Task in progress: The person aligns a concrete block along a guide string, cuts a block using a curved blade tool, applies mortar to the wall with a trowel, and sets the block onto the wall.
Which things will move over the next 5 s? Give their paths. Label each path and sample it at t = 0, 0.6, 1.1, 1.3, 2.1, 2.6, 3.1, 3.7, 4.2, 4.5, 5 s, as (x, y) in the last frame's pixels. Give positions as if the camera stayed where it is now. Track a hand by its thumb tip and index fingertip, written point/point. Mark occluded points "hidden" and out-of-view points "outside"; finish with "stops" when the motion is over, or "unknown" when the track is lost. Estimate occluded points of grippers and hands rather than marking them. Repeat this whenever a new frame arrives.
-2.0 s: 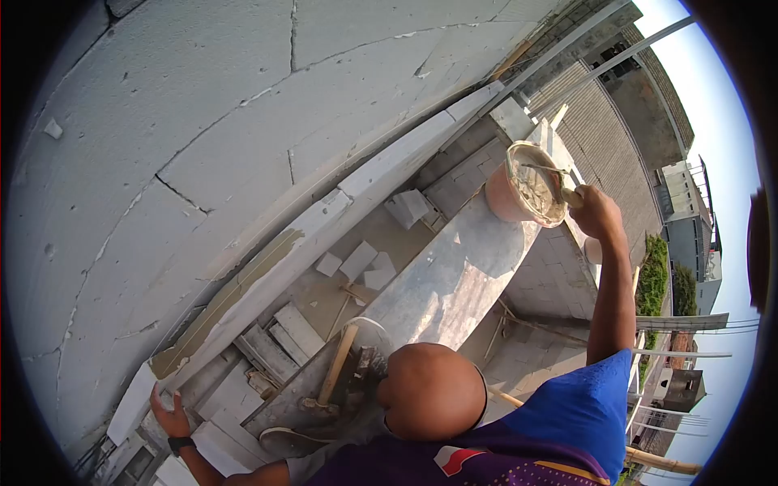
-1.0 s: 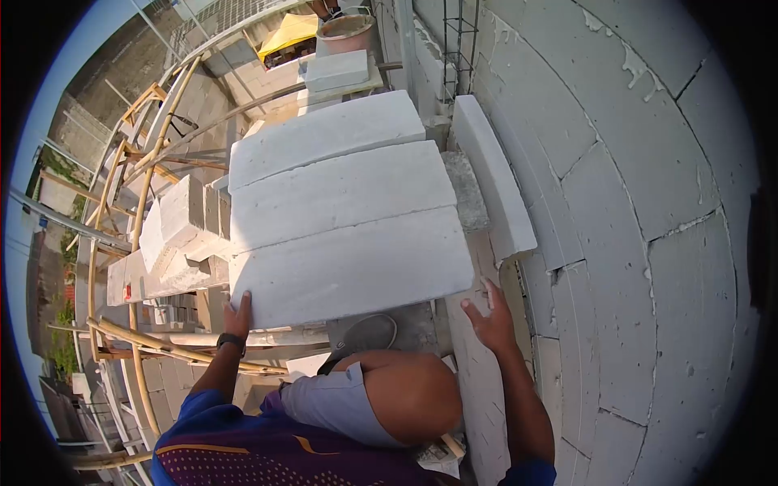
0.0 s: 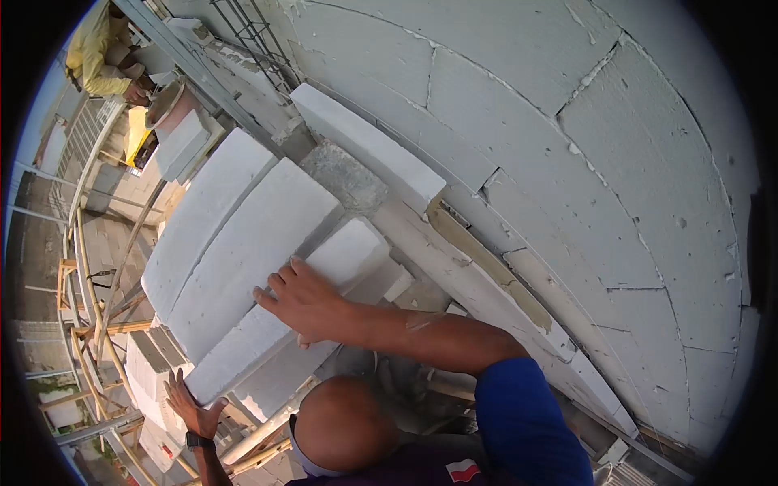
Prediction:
large white concrete block: (289, 318) (404, 356) (502, 319) (520, 299) (530, 271) (526, 268) (516, 267) (509, 264) (513, 269) (503, 270) (505, 274)
left hand: (220, 397)/(180, 371) (266, 386)/(259, 341) (411, 301)/(459, 273) (440, 266)/(477, 242) (482, 246)/(506, 216) (477, 245)/(499, 217) (467, 244)/(491, 217) (460, 241)/(485, 214) (461, 235)/(479, 199) (447, 206)/(440, 179) (434, 204)/(428, 179)
right hand: (301, 337)/(270, 288) (450, 372)/(430, 327) (532, 377)/(558, 340) (544, 352)/(564, 318) (551, 319)/(569, 278) (545, 308)/(557, 271) (532, 307)/(545, 270) (524, 304)/(538, 267) (533, 312)/(557, 280) (534, 359)/(549, 348) (535, 334)/(551, 322)

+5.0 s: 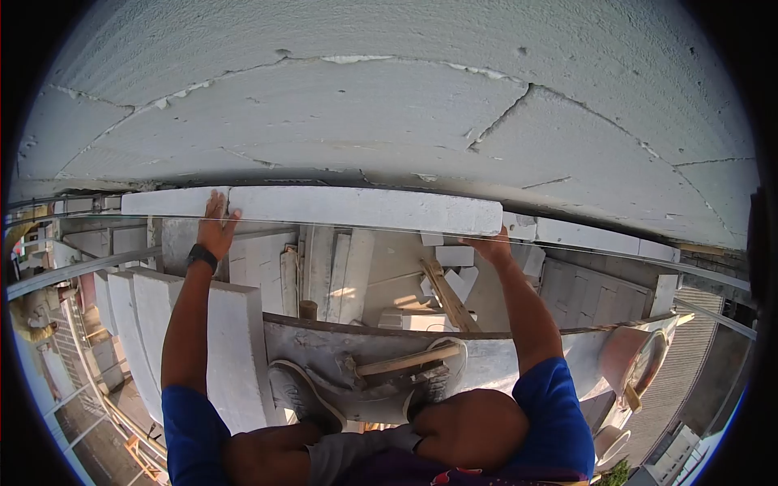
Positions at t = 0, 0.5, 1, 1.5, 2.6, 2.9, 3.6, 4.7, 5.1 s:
left hand: (235, 212)/(221, 193) (218, 206)/(222, 193) (235, 214)/(230, 196) (238, 212)/(230, 194) (243, 213)/(231, 191) (244, 214)/(231, 191) (233, 209)/(233, 194) (236, 210)/(233, 183) (236, 209)/(232, 184)

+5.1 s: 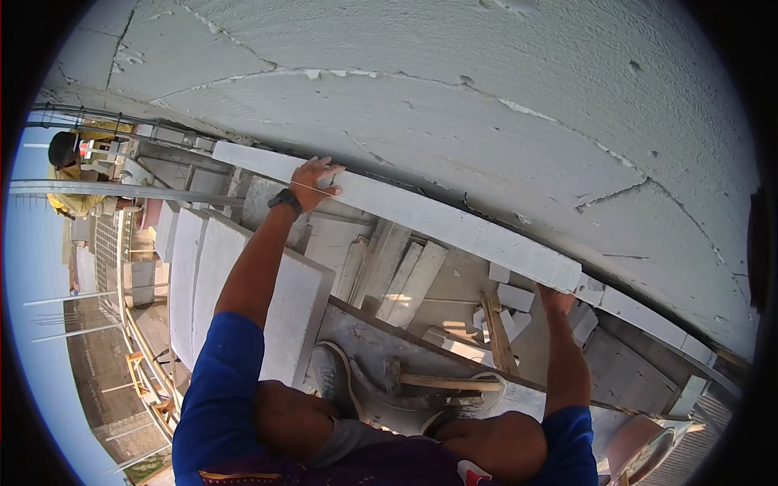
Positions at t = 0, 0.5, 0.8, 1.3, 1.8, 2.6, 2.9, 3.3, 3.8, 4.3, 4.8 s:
left hand: (337, 192)/(341, 168) (335, 192)/(339, 166) (335, 192)/(338, 167) (334, 192)/(338, 167) (334, 192)/(337, 167) (340, 194)/(339, 168) (342, 193)/(337, 168) (347, 191)/(336, 168) (337, 204)/(339, 179) (328, 207)/(339, 180) (334, 210)/(338, 179)

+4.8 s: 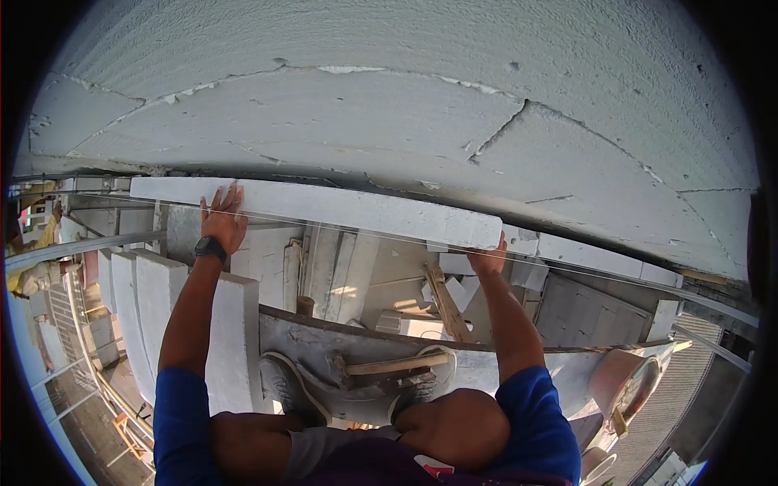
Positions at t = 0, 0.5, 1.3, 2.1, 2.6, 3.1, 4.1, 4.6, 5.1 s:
large white concrete block: (371, 211) (372, 212) (368, 212) (365, 210) (368, 212) (366, 212) (367, 209) (363, 197) (363, 197)
left hand: (240, 221)/(239, 188) (241, 221)/(239, 188) (248, 214)/(239, 189) (245, 210)/(235, 188) (246, 212)/(236, 188) (250, 214)/(237, 188) (252, 214)/(237, 188) (249, 231)/(235, 201) (243, 244)/(231, 215)
right hand: (467, 245)/(481, 225) (468, 246)/(477, 226) (468, 244)/(478, 225) (464, 245)/(485, 219) (469, 244)/(487, 221) (472, 244)/(483, 221) (477, 253)/(510, 237) (489, 267)/(517, 246) (485, 280)/(499, 267)

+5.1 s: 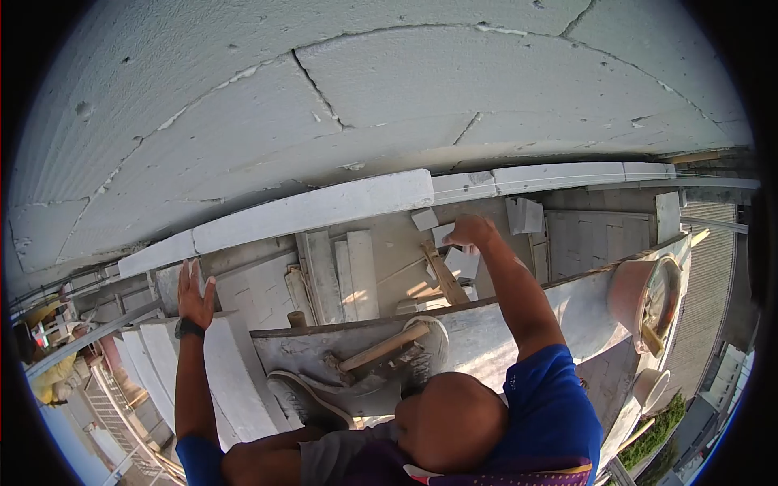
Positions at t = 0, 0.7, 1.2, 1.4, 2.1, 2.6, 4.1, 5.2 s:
small white block offcut: hidden hidden outside outside outside outside (180, 444) (238, 475)
left hand: (211, 281)/(194, 261) (229, 322)/(206, 298) (222, 321)/(204, 308) (222, 323)/(208, 311) (204, 375)/(188, 371) (210, 474)/(210, 477) (181, 465)/(192, 461) outside
right hand: (446, 237)/(459, 219) (410, 270)/(420, 247) (379, 339)/(388, 313) (372, 341)/(387, 315) (282, 341)/(273, 313) (250, 340)/(245, 321) (219, 329)/(214, 309) (151, 360)/(146, 352)

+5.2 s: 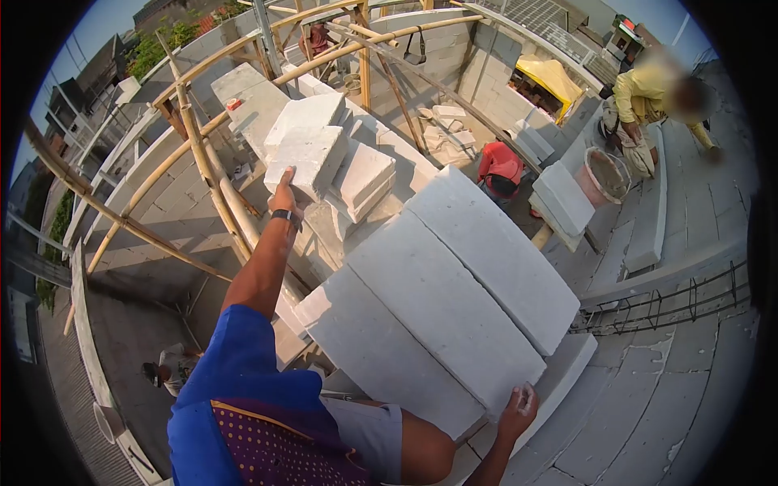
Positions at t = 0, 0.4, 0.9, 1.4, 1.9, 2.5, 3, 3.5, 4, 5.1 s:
curved blade tool: (310, 422) (310, 422) (310, 422) (310, 422) (310, 422) (310, 422) (310, 422) (310, 422) (310, 422) (496, 430)
square white block offcut: (306, 159) (346, 155) (347, 160) (347, 160) (347, 160) (347, 160) (347, 160) hidden hidden hidden
broken angled white block piece: (304, 117) (304, 117) (305, 122) (304, 122) (294, 125) (276, 137) (269, 96) (503, 300) (496, 315) (507, 353)
left hand: (293, 168)/(289, 177) (325, 161)/(310, 173) (289, 145)/(272, 158) (285, 144)/(263, 145) (276, 143)/(270, 156) (261, 145)/(265, 149) (238, 121)/(227, 111) (482, 313)/(505, 275) (480, 341)/(522, 308) (494, 368)/(533, 328)
right hand: (516, 391)/(526, 386) (463, 303)/(476, 290) (431, 273)/(452, 256) (433, 271)/(455, 254) (438, 273)/(454, 260) (442, 276)/(458, 265) (436, 277)/(453, 266) outside outside outside/(446, 484)

